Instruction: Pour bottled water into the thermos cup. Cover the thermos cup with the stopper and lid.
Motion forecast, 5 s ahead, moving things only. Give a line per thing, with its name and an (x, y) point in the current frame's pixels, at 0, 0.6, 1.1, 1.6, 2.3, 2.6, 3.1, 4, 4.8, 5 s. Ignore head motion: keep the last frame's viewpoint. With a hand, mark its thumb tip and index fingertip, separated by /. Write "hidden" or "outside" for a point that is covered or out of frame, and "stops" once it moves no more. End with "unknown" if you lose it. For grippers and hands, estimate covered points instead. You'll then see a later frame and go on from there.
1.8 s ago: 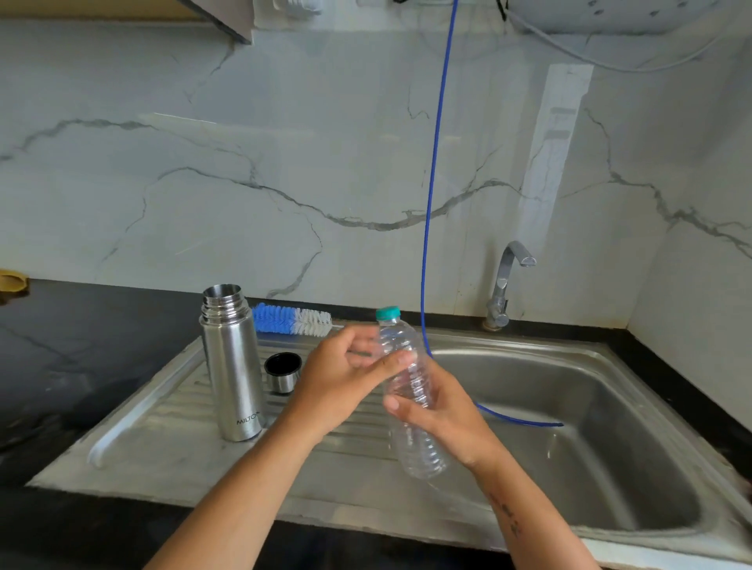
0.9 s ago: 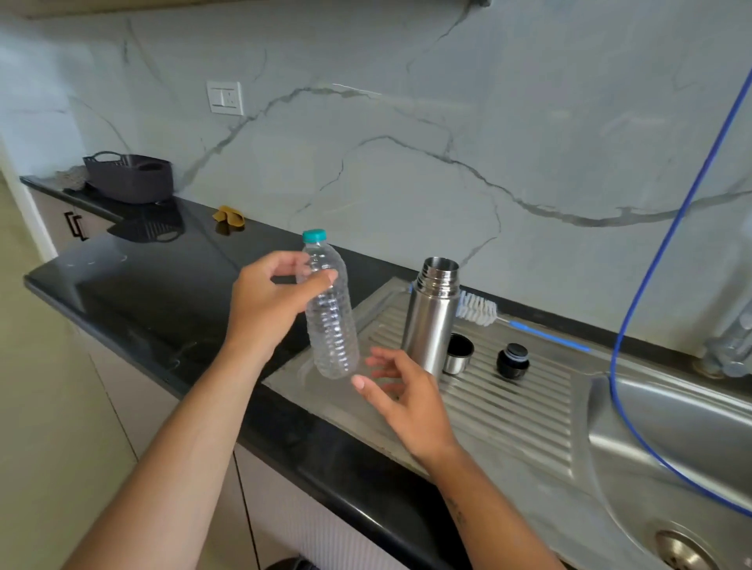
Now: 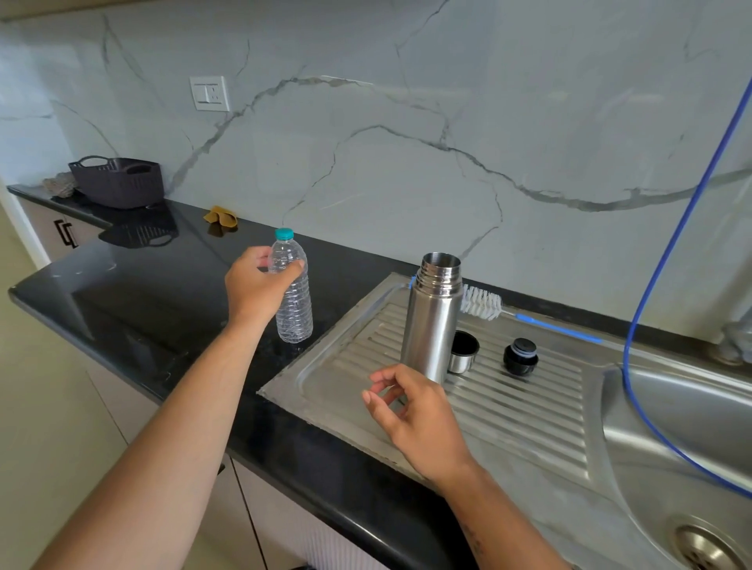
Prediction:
stainless steel thermos body: (431, 323) (431, 323) (432, 334) (436, 331) (518, 350) (525, 354) (523, 358) (526, 362) stops
black thermos stopper: (521, 357) (521, 357) (521, 357) (521, 358) (611, 249) (561, 253) (554, 279) (559, 282) (551, 278) (563, 285)
left hand: (299, 261)/(276, 249) (299, 248)/(259, 229) (443, 309)/(429, 296) (468, 334)/(439, 315) (558, 359)/(523, 330) (565, 360)/(530, 330) (567, 360)/(528, 329) (566, 368)/(535, 330) (563, 368)/(534, 332) (562, 372)/(534, 334)
right hand: (366, 393)/(371, 380) (402, 372)/(407, 403) (529, 344)/(525, 361) (515, 371)/(515, 337) (591, 250)/(615, 231) (550, 254)/(554, 224) (527, 296)/(531, 261) (531, 303)/(537, 268) (515, 291)/(533, 270) (540, 308)/(527, 279)

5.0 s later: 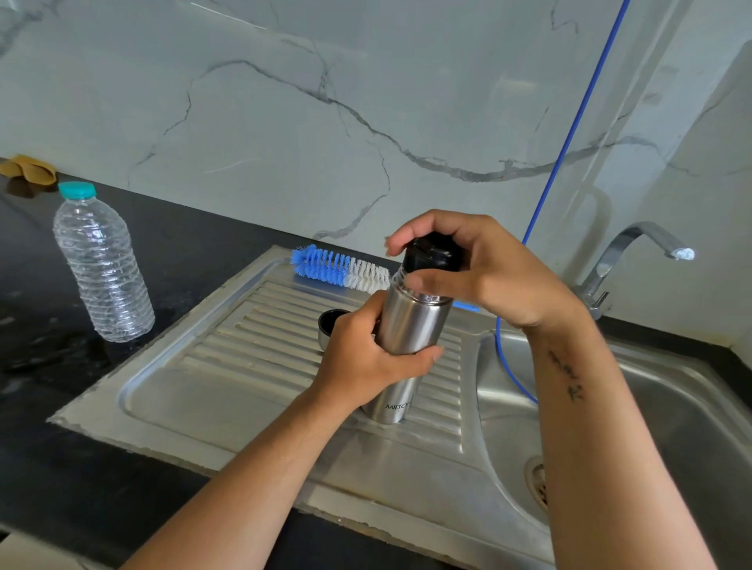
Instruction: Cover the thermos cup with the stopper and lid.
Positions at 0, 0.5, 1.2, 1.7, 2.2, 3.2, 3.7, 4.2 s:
stainless steel thermos body: (405, 343) (404, 341) (403, 336) (404, 338) (404, 341) (408, 339) (378, 323) (373, 321)
black thermos stopper: (431, 257) (423, 252) (424, 261) (418, 248) (413, 262) (424, 270) (399, 243) (398, 244)
left hand: (436, 351)/(410, 312) (438, 350)/(410, 313) (438, 348)/(408, 314) (441, 346)/(409, 311) (440, 347)/(410, 316) (445, 346)/(408, 315) (414, 323)/(376, 299) (411, 323)/(374, 297)
right hand: (409, 285)/(396, 251) (435, 294)/(393, 262) (383, 254)/(454, 271) (396, 231)/(447, 250) (369, 271)/(423, 257) (394, 230)/(442, 265) (419, 310)/(416, 321) (394, 328)/(391, 326)

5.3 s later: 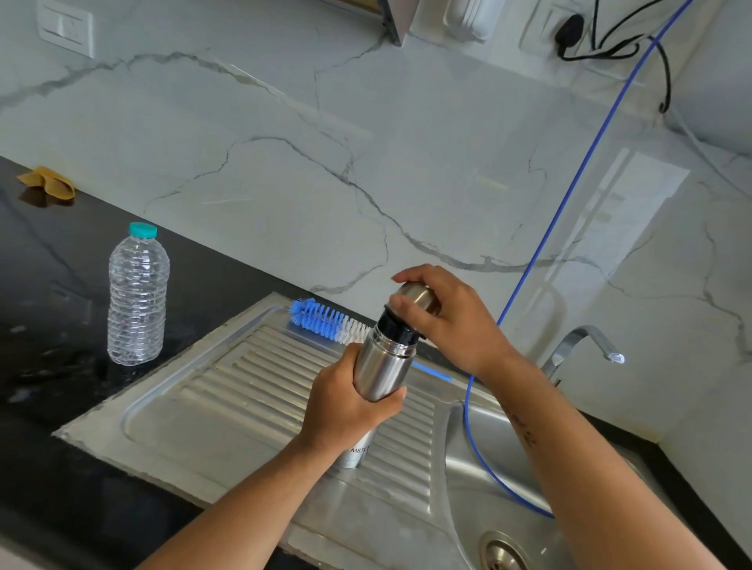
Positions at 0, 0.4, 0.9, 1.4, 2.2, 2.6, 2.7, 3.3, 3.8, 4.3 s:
steel thermos cup lid: (415, 301) (393, 325) (395, 325) (399, 335) (398, 332) (394, 326) (393, 327) (393, 328) (401, 337) (403, 334)
right hand: (394, 303)/(395, 285) (370, 343)/(383, 316) (384, 367)/(377, 325) (351, 324)/(395, 328) (372, 323)/(404, 325) (376, 354)/(385, 326) (372, 349)/(390, 329) (378, 350)/(391, 329) (377, 321)/(401, 326) (370, 305)/(411, 330)

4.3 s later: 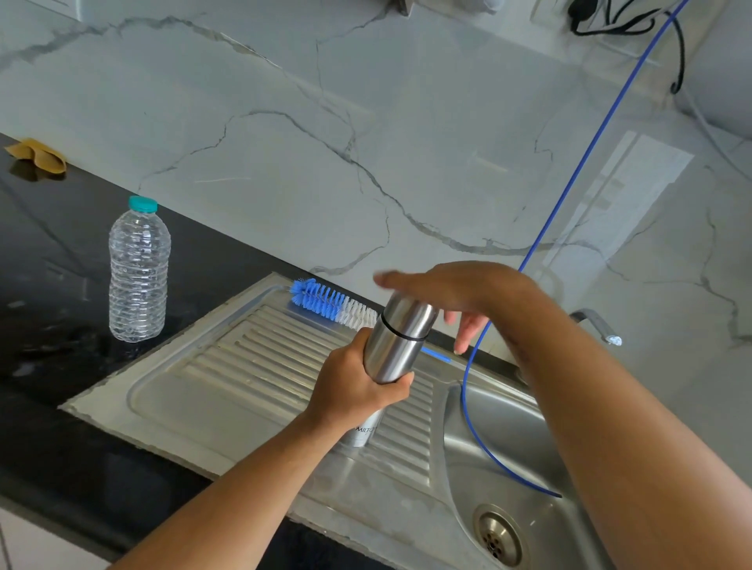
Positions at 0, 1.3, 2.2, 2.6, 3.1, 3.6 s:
stainless steel thermos body: (382, 369) (381, 367) (379, 369) (375, 380) (379, 343) (380, 341)
steel thermos cup lid: (410, 313) (401, 314) (398, 314) (407, 309) (404, 284) (404, 282)
left hand: (412, 379)/(389, 350) (410, 381)/(388, 351) (413, 380)/(384, 349) (386, 421)/(368, 372) (387, 379)/(372, 341) (357, 366)/(372, 338)
right hand: (377, 283)/(416, 310) (375, 301)/(389, 304) (393, 282)/(406, 306) (371, 341)/(409, 321) (375, 312)/(401, 297) (408, 334)/(399, 303)

